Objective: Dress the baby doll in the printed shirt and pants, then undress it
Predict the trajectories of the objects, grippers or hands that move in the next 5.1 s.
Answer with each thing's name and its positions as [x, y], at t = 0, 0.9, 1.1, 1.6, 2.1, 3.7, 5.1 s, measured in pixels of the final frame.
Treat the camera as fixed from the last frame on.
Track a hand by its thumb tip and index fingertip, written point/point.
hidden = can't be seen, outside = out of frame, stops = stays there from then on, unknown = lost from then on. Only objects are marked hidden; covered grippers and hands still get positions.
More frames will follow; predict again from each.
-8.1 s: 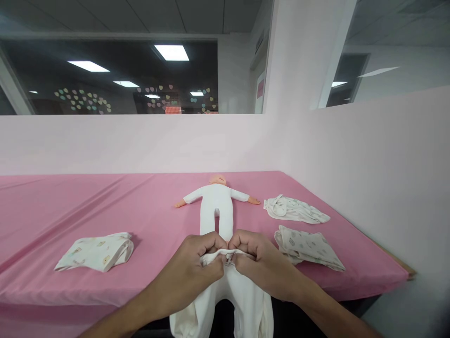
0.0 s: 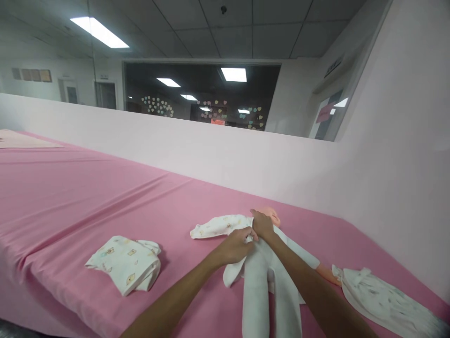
white printed baby shirt: [233, 227] [245, 254] [249, 240] [273, 247] [270, 262] [247, 240] [258, 249]
baby doll with white cloth body: hidden [270, 256] [291, 270] [280, 271] [290, 274] [275, 268] [270, 265]
left hand: [250, 245]/[258, 242] [260, 236]/[260, 236] [288, 241]/[290, 242] [295, 257]/[302, 251] [299, 250]/[306, 238] [327, 262]/[317, 250] [243, 240]/[238, 230]

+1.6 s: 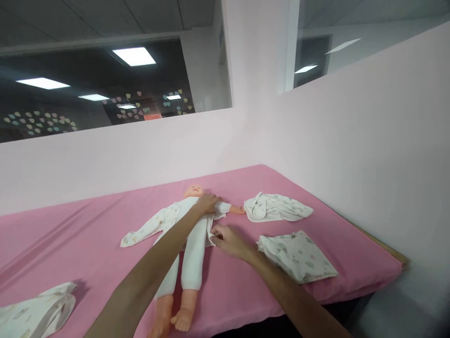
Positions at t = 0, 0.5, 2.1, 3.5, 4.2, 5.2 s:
white printed baby shirt: [177, 215] [195, 225] [179, 219] [174, 222] [171, 220] [182, 220]
baby doll with white cloth body: [193, 228] [189, 227] [179, 229] stops
left hand: [215, 210]/[221, 202] [211, 204]/[216, 192] [224, 202]/[224, 197] [163, 223]/[161, 217] [165, 231]/[172, 225] [180, 207]/[179, 208]
right hand: [215, 235]/[215, 241] [227, 217]/[224, 216] [223, 200]/[225, 202] [188, 229]/[182, 220] [185, 237]/[180, 224] [183, 194]/[183, 199]

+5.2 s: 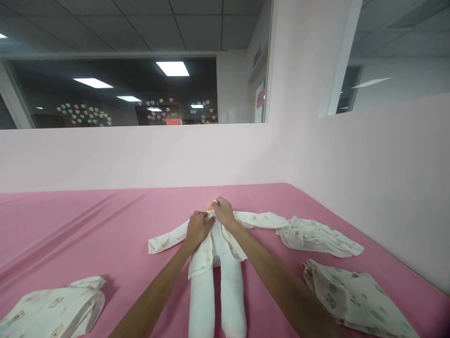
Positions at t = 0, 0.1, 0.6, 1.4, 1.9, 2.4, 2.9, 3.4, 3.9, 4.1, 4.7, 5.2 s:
left hand: [212, 217]/[209, 217] [211, 217]/[208, 219] [209, 213]/[209, 217] [209, 213]/[209, 217] [208, 213]/[208, 218] [208, 217]/[208, 222] [208, 214]/[208, 220] [208, 217]/[206, 221] [201, 230]/[203, 232] [201, 226]/[202, 224] [204, 215]/[206, 219] [205, 215]/[208, 215]
right hand: [217, 203]/[217, 209] [213, 207]/[213, 212] [226, 217]/[223, 219] [217, 205]/[214, 208] [212, 211]/[210, 213] [210, 216]/[208, 222] [212, 216]/[209, 211] [215, 223]/[213, 216] [221, 223]/[218, 225] [221, 216]/[219, 219] [215, 209]/[213, 212] [213, 209]/[213, 212]

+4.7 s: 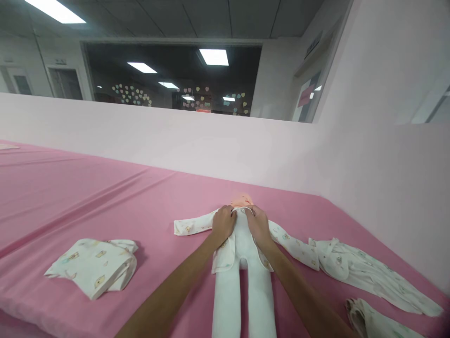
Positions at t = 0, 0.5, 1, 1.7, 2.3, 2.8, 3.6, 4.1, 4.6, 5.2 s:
left hand: [233, 211]/[234, 215] [234, 211]/[236, 211] [235, 212]/[235, 216] [236, 211]/[236, 219] [236, 211]/[236, 218] [233, 224]/[234, 225] [235, 223]/[239, 224] [237, 224]/[239, 226] [236, 227]/[239, 229] [238, 221]/[237, 231]
right hand: [247, 208]/[243, 210] [245, 207]/[243, 210] [241, 208]/[238, 208] [240, 218]/[237, 225] [241, 218]/[236, 211] [250, 225]/[249, 218] [253, 226]/[249, 227] [249, 221]/[246, 220] [245, 223]/[241, 224] [242, 225]/[236, 222]

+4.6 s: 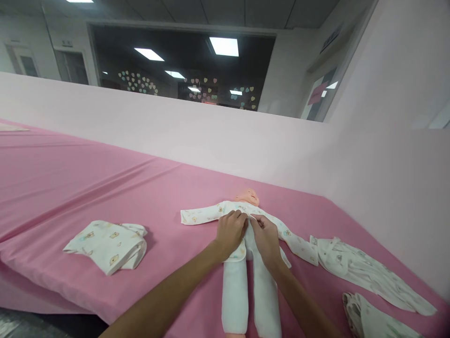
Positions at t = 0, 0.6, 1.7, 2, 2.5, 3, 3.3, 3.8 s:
left hand: [242, 219]/[244, 222] [244, 214]/[243, 224] [240, 233]/[241, 233] [244, 237]/[246, 236] [244, 231]/[248, 235] [244, 233]/[246, 236] [248, 233]/[248, 237] [249, 233]/[248, 239]
right hand: [251, 217]/[247, 217] [249, 218]/[242, 215] [263, 241]/[262, 226] [260, 245]/[258, 237] [267, 242]/[264, 227] [270, 235]/[263, 232] [264, 233]/[258, 233] [260, 233]/[255, 235]

